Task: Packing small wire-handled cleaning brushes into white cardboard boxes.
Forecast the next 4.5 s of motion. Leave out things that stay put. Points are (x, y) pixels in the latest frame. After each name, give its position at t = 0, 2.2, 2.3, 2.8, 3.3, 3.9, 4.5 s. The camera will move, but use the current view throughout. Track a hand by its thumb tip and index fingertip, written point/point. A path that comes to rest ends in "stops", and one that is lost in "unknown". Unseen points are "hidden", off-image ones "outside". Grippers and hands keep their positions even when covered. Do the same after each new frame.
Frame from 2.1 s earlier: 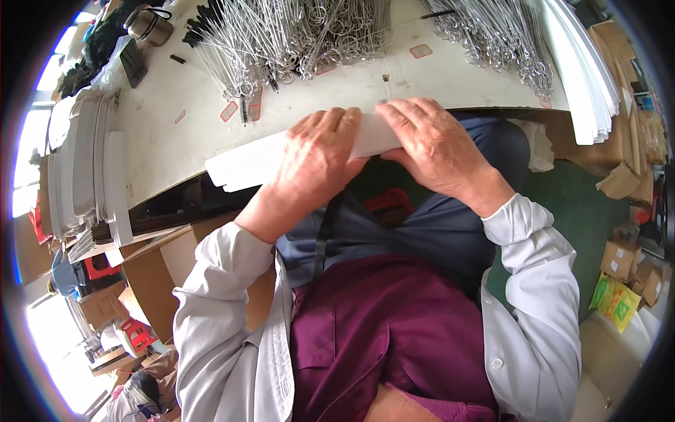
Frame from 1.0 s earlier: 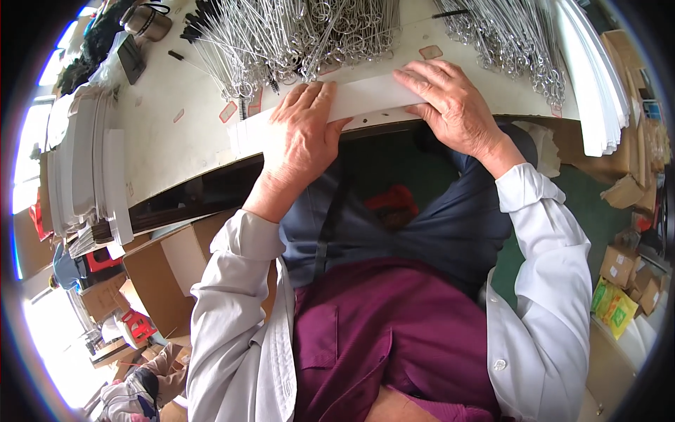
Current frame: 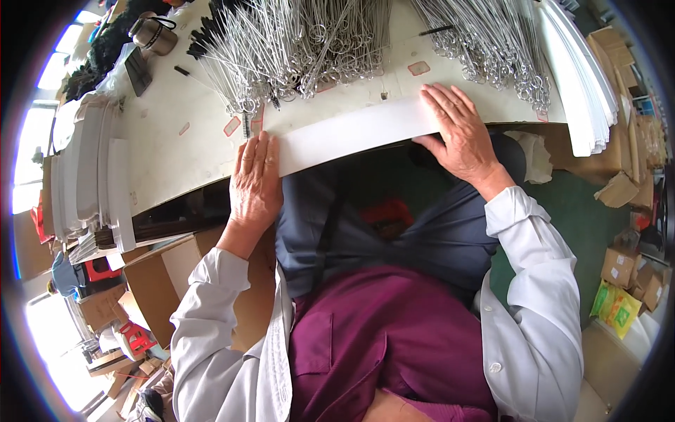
long white cardboard box: (353, 131) (353, 206) (354, 206) (359, 205) (358, 207) (355, 209) (308, 209)
left hand: (268, 170)/(273, 135) (373, 214)/(352, 178) (373, 213)/(353, 179) (375, 212)/(359, 187) (373, 216)/(358, 188) (370, 218)/(356, 189) (330, 229)/(310, 198)
right hand: (423, 133)/(426, 88) (367, 198)/(365, 188) (367, 195)/(364, 189) (369, 190)/(372, 193) (369, 190)/(375, 197) (359, 215)/(361, 184) (377, 168)/(377, 148)

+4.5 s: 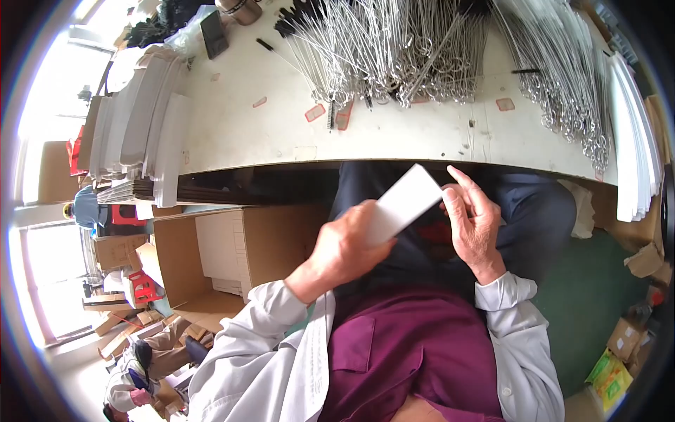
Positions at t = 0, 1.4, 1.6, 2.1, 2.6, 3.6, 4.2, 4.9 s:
long white cardboard box: (388, 214) (257, 138) stops
bunch of black-bristled wire brushes: hidden hidden hidden (316, 60) (317, 50) (519, 130) (554, 154) (571, 159)
left hand: (388, 237)/(376, 203) (294, 70)/(298, 77) (295, 66)/(303, 72) (292, 36)/(302, 40) (269, 54)/(293, 57) (452, 176)/(458, 183) (479, 215)/(476, 224) (502, 101)/(492, 89)
right hand: (449, 191)/(451, 170) (476, 136)/(476, 127) (477, 137)/(478, 128) (339, 90)/(327, 71) (323, 54)/(328, 40) (545, 105)/(526, 91) (574, 131)/(554, 119) (578, 147)/(565, 140)

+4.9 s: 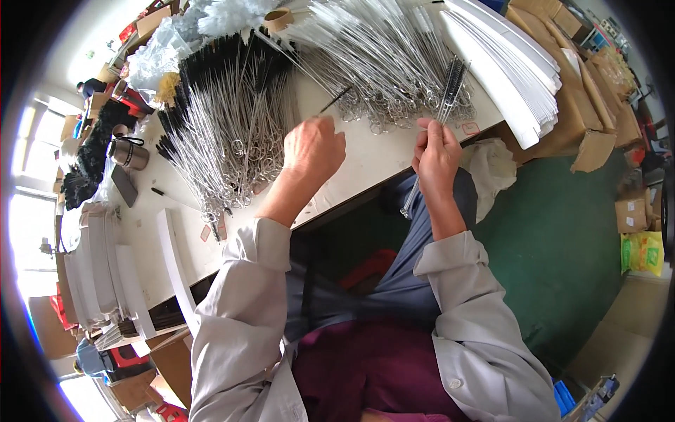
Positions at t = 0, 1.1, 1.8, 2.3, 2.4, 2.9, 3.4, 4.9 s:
bunch of black-bristled wire brushes: (435, 137) (434, 135) (433, 134) (432, 134) (431, 134) (430, 135) (393, 115) (307, 181)
white-bristled wire brushes: (299, 69) (299, 69) (309, 70) (308, 70) (307, 71) (306, 71) (288, 40) (301, 215)
left hand: (340, 136)/(328, 131) (357, 122)/(353, 121) (355, 124)/(350, 125) (354, 129)/(347, 116) (352, 127)/(345, 114) (348, 124)/(342, 126) (277, 41)/(279, 42) (243, 160)/(249, 163)
right hand: (435, 121)/(419, 125) (431, 125)/(415, 130) (430, 126)/(414, 130) (429, 125)/(413, 130) (428, 126)/(412, 130) (427, 125)/(411, 130) (385, 94)/(370, 103) (305, 181)/(295, 203)

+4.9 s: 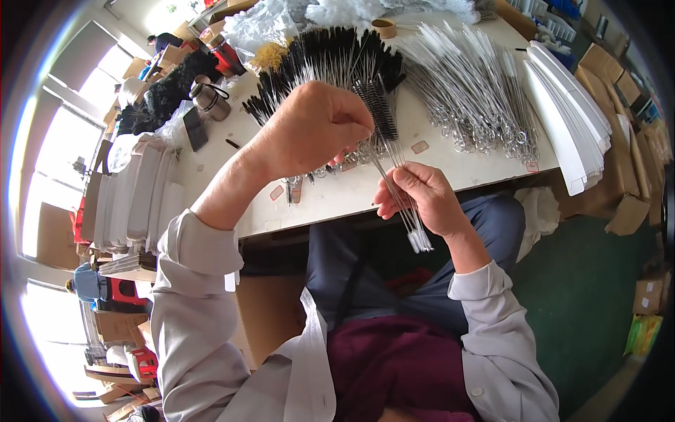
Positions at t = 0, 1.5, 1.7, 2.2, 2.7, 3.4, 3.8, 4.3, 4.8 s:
long white cardboard box: (231, 264) (230, 221) (233, 226) (214, 204) (230, 198) (236, 209) (241, 211) (249, 212) (247, 219)
bunch of black-bristled wire brushes: (399, 169) (387, 209) (378, 211) (360, 239) (350, 260) (352, 259) (346, 248) (354, 248) (332, 238)
white-bristled wire brushes: (394, 192) (381, 210) (371, 213) (349, 241) (334, 263) (336, 260) (336, 249) (343, 248) (324, 239)
left hand: (362, 130)/(363, 134) (251, 217)/(227, 211) (249, 236)/(223, 234) (227, 219)/(236, 207) (239, 193)/(250, 177) (255, 204)/(272, 190) (260, 205)/(275, 200) (271, 207)/(285, 202) (265, 213)/(281, 209)
right hand: (398, 168)/(381, 185) (385, 209)/(380, 226) (377, 212)/(374, 229) (355, 240)/(359, 256) (350, 263)/(363, 279) (350, 257)/(362, 279) (343, 247)/(360, 263) (353, 247)/(365, 259) (352, 254)/(360, 244)

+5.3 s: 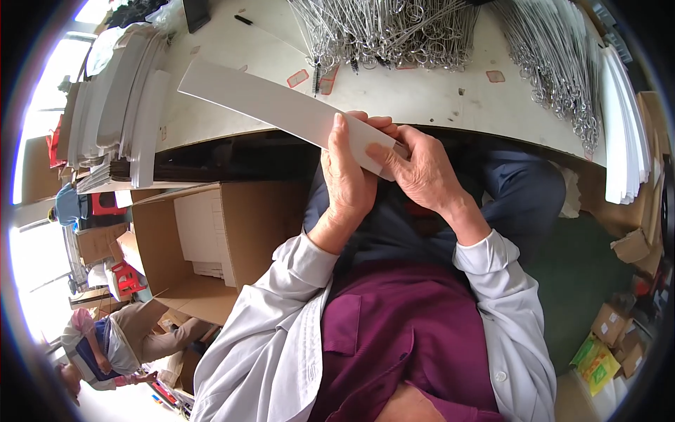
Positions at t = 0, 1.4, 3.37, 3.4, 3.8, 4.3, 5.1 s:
long white cardboard box: (293, 114) (406, 184) (406, 187) (406, 188) (402, 192) (405, 194) (400, 198)
left hand: (335, 117)/(365, 116) (390, 201)/(388, 166) (401, 209)/(392, 169) (402, 209)/(392, 169) (403, 213)/(397, 168) (405, 211)/(400, 174) (406, 209)/(394, 173)
right hand: (369, 147)/(379, 140) (423, 164)/(427, 165) (414, 194)/(413, 176) (414, 195)/(411, 178) (417, 199)/(406, 190) (419, 194)/(412, 183) (402, 189)/(402, 184)

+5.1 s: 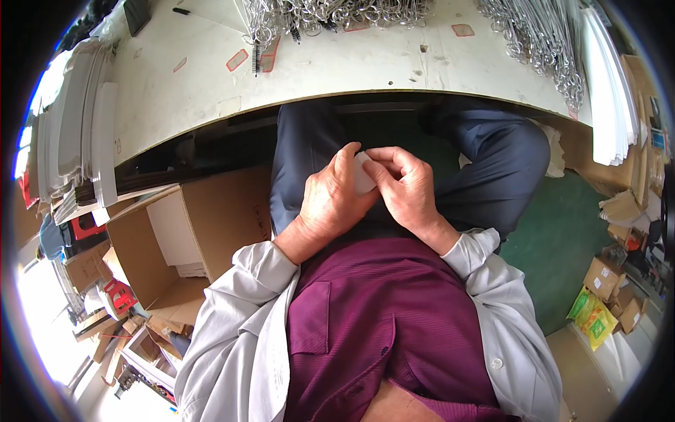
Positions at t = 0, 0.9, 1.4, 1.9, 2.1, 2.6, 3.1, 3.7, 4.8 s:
long white cardboard box: (363, 174) (362, 171) (361, 170) (352, 168) (345, 171) (146, 147) (108, 141) stops
left hand: (375, 182)/(357, 145) (369, 184)/(354, 151) (370, 182)/(354, 148) (366, 176)/(351, 150) (370, 185)/(350, 151) (160, 155)/(153, 150) (116, 133)/(112, 128) (209, 78)/(205, 68) (215, 75)/(212, 69)
right hand: (367, 161)/(367, 155) (362, 176)/(365, 147) (366, 175)/(364, 145) (366, 173)/(362, 147) (371, 165)/(366, 142) (417, 66)/(415, 57) (418, 68)/(418, 62) (532, 78)/(540, 73) (594, 133)/(610, 125)

